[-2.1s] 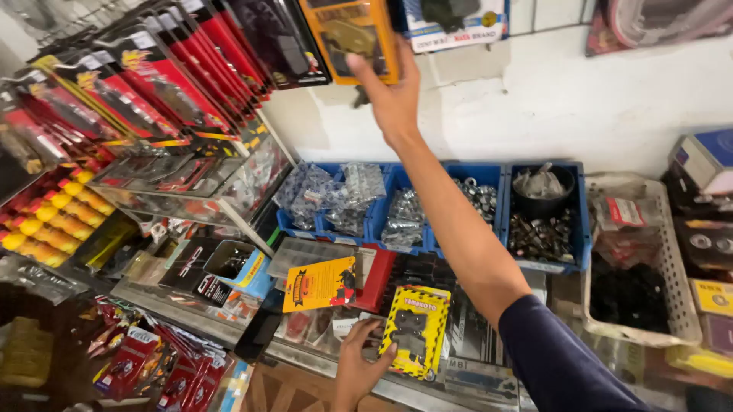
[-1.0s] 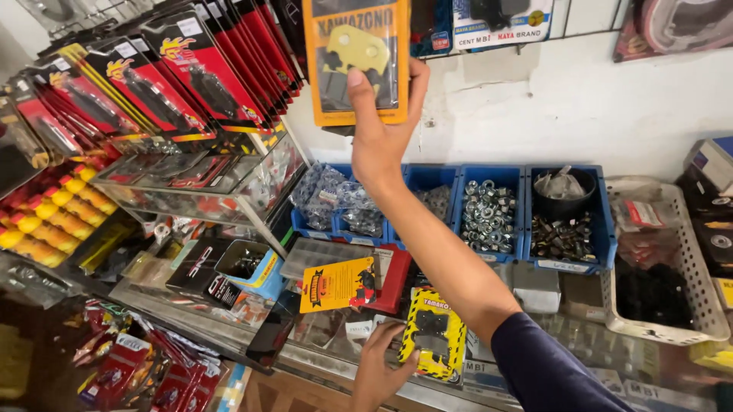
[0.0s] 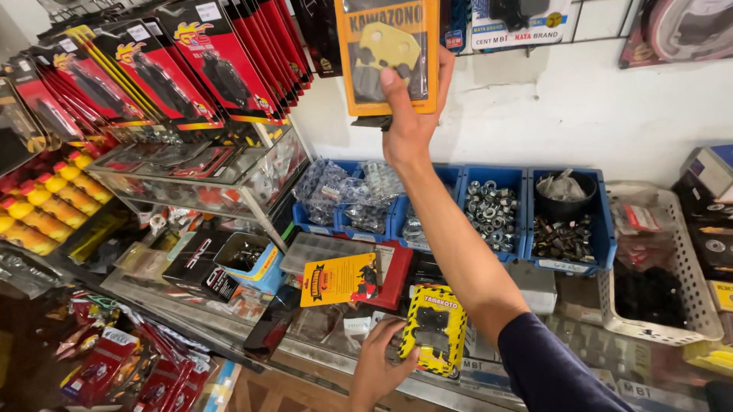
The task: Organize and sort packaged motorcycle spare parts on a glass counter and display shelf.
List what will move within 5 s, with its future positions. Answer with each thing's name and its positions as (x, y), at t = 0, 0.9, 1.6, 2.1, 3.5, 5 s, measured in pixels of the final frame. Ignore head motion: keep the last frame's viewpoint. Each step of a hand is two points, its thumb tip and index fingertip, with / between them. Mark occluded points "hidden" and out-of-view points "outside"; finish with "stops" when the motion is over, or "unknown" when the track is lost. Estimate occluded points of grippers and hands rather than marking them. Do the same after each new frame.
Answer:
stack of orange Kawazono brake pad packs: (389, 42) (367, 42) (368, 56) (371, 53) (486, 289) (515, 326)
blue pack with red brake pads: (454, 21) (454, 21) (454, 21) (454, 21) hidden (490, 96)
small dark gray wiping cloth: (372, 122) (345, 126) hidden hidden (538, 319) (567, 367)
left hand: (416, 351)/(408, 325) (416, 354)/(408, 326) (411, 346)/(394, 308) (314, 58)/(341, 58) (482, 299)/(474, 286) (524, 342)/(494, 312)
right hand: (386, 77)/(419, 47) (372, 72)/(400, 52) (371, 84)/(404, 58) (368, 70)/(406, 51) (516, 323)/(514, 302) (546, 359)/(562, 347)

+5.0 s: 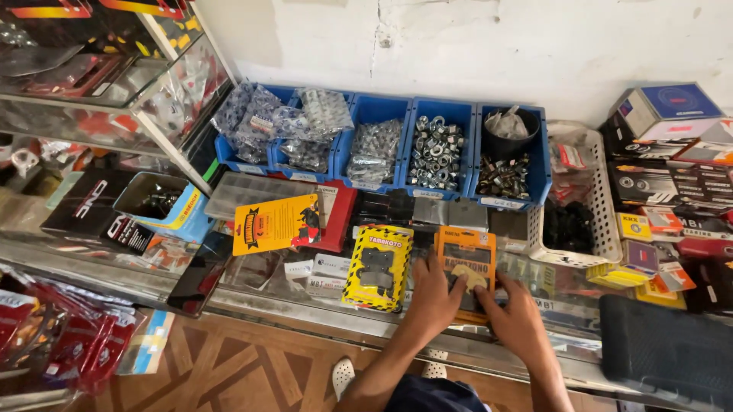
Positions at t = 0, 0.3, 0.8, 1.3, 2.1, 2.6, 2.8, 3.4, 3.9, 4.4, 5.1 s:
stack of orange Kawazono brake pad packs: (465, 272) (445, 278) (369, 339) stops
blue pack with red brake pads: (441, 9) outside hidden hidden hidden outside outside outside outside outside outside
small dark gray wiping cloth: (499, 296) (495, 296) (466, 259) (382, 156) outside outside outside outside outside outside (334, 19)
left hand: (463, 278)/(437, 251) (461, 290)/(434, 260) (408, 290)/(401, 250) (353, 216)/(347, 183) (331, 296)/(333, 268) (337, 301)/(341, 285) (336, 303)/(337, 284) (344, 301)/(348, 284) (356, 301)/(358, 287) (359, 304)/(362, 289) (332, 259)/(339, 247)
right hand: (482, 292)/(495, 278) (474, 296)/(493, 276) (445, 252)/(453, 238) (367, 107)/(354, 98) outside outside outside outside outside outside outside

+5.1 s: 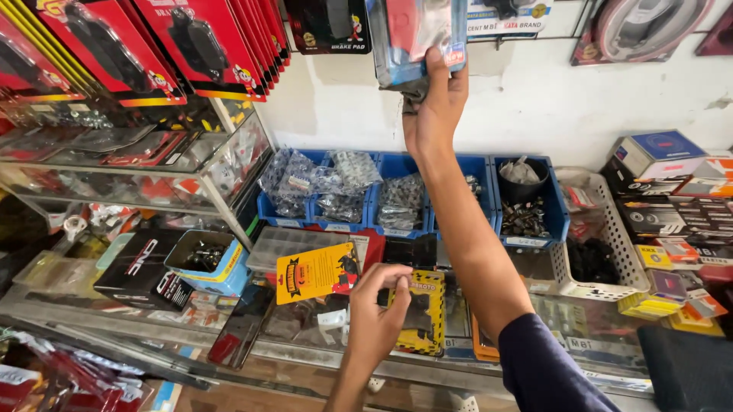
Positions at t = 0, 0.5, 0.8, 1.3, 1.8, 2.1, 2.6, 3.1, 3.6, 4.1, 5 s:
blue pack with red brake pads: (420, 21) (418, 24) (409, 35) (468, 275) (507, 320) (511, 322) (513, 316) (516, 310) (512, 321) (509, 316) (497, 321)
small dark gray wiping cloth: (412, 97) (398, 96) (386, 106) (480, 340) (533, 398) (553, 404) (574, 359) (531, 351) (552, 350) (552, 346) (518, 268)
left hand: (405, 285)/(411, 274) (392, 280)/(398, 269) (365, 269)/(371, 255) (449, 289)/(451, 274) (498, 320)/(482, 298) (497, 322)/(478, 297) (491, 318)/(471, 293) (511, 357)/(521, 331) (496, 320)/(478, 312) (493, 310)/(479, 300) (484, 322)/(480, 305)
right hand: (436, 56)/(435, 41) (436, 53)/(446, 32) (429, 57)/(427, 49) (491, 304)/(502, 294) (531, 356)/(530, 386) (537, 364)/(543, 394) (581, 368)/(586, 341) (533, 373)/(531, 348) (532, 352)/(543, 342) (539, 348)/(539, 338) (495, 332)/(506, 281)

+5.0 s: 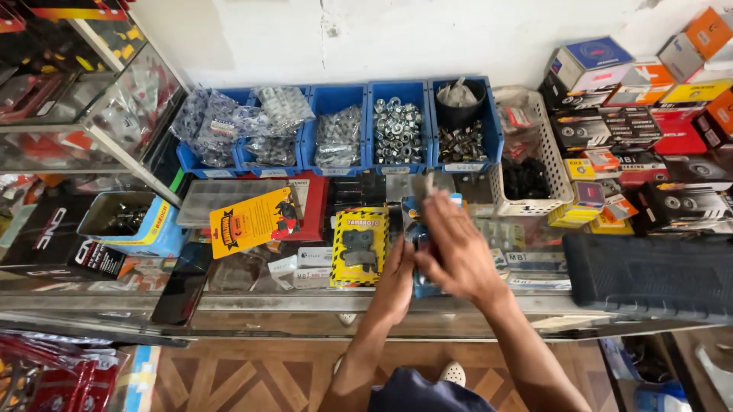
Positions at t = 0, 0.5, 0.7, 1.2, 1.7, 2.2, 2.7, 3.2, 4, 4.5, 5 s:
blue pack with red brake pads: (424, 243) (398, 228) (408, 232) (410, 228) (414, 234) (398, 246) (372, 244) (397, 234) (304, 3) outside outside
small dark gray wiping cloth: (432, 188) (427, 260) (447, 238) (407, 236) (456, 232) (410, 233) (401, 255) (442, 287) (369, 49) outside outside
left hand: (412, 246)/(412, 230) (374, 228)/(380, 207) (387, 233)/(393, 212) (370, 231)/(391, 216) (376, 229)/(388, 219) (392, 249)/(416, 223) (349, 246)/(384, 224) (394, 236)/(373, 202) (266, 34)/outside outside outside
right hand: (414, 254)/(422, 203) (431, 293)/(427, 268) (444, 275)/(444, 240) (412, 307)/(406, 255) (478, 257)/(477, 246) (421, 316)/(400, 248) (391, 319)/(387, 268) (430, 290)/(426, 271) (328, 69)/outside outside outside

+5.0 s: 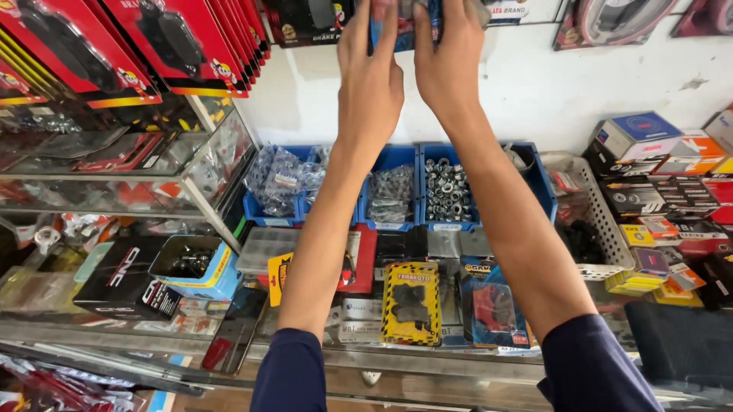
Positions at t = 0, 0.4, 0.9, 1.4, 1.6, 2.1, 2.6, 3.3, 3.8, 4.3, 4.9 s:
blue pack with red brake pads: (401, 14) outside outside outside outside outside (498, 25) stops
blue pack with red brake pads: (494, 302) (494, 302) (494, 302) (494, 302) (494, 302) (494, 302) (502, 316) (498, 304) (477, 315) (485, 325) (482, 331)
small dark gray wiping cloth: (478, 14) outside outside outside outside outside (477, 148) (542, 327) (468, 286) (495, 287) (467, 286)
left hand: (387, 64)/(398, 6) (386, 55)/outside outside outside outside (396, 3)/outside (484, 302)/(474, 287) (493, 312)/(488, 301) (456, 311)/(454, 290) (459, 312)/(465, 302) (456, 307)/(468, 298)
right hand: (419, 6)/outside (435, 25)/outside (417, 1)/outside outside outside (409, 40)/outside (506, 302)/(524, 294) (519, 331)/(529, 316) (475, 317)/(465, 287) (505, 301)/(497, 283) (482, 295)/(475, 278)

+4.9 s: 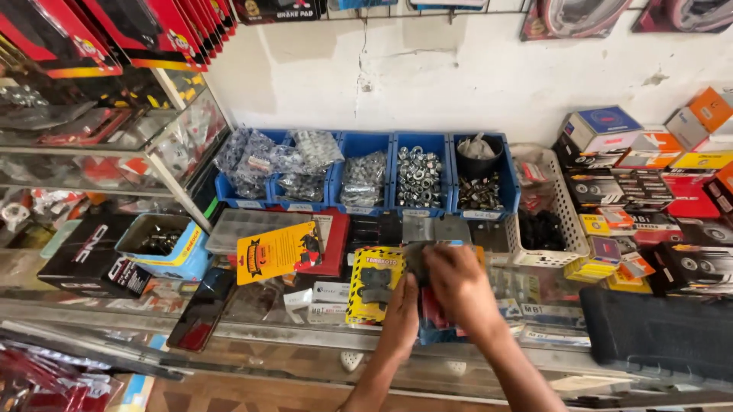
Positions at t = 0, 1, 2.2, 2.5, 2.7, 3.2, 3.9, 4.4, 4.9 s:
blue pack with red brake pads: (435, 303) (422, 277) (409, 262) (423, 260) (418, 262) (405, 254) (418, 262) (419, 257) (410, 257)
small dark gray wiping cloth: (419, 259) (444, 276) (411, 249) (422, 256) (408, 270) (430, 253) (440, 240) (442, 262) (401, 270)
left hand: (412, 281)/(426, 273) (393, 251)/(389, 243) (386, 254)/(402, 243) (388, 258)/(395, 250) (379, 253)/(391, 250) (376, 245)/(392, 231) (382, 253)/(399, 248) (416, 257)/(438, 240) (362, 265)/(432, 243)
right hand: (433, 267)/(426, 251) (455, 275)/(448, 271) (410, 317)/(405, 276) (410, 331)/(404, 270) (398, 347)/(403, 285) (441, 319)/(456, 259) (445, 292)/(450, 253) (429, 341)/(424, 280) (394, 355)/(387, 293)

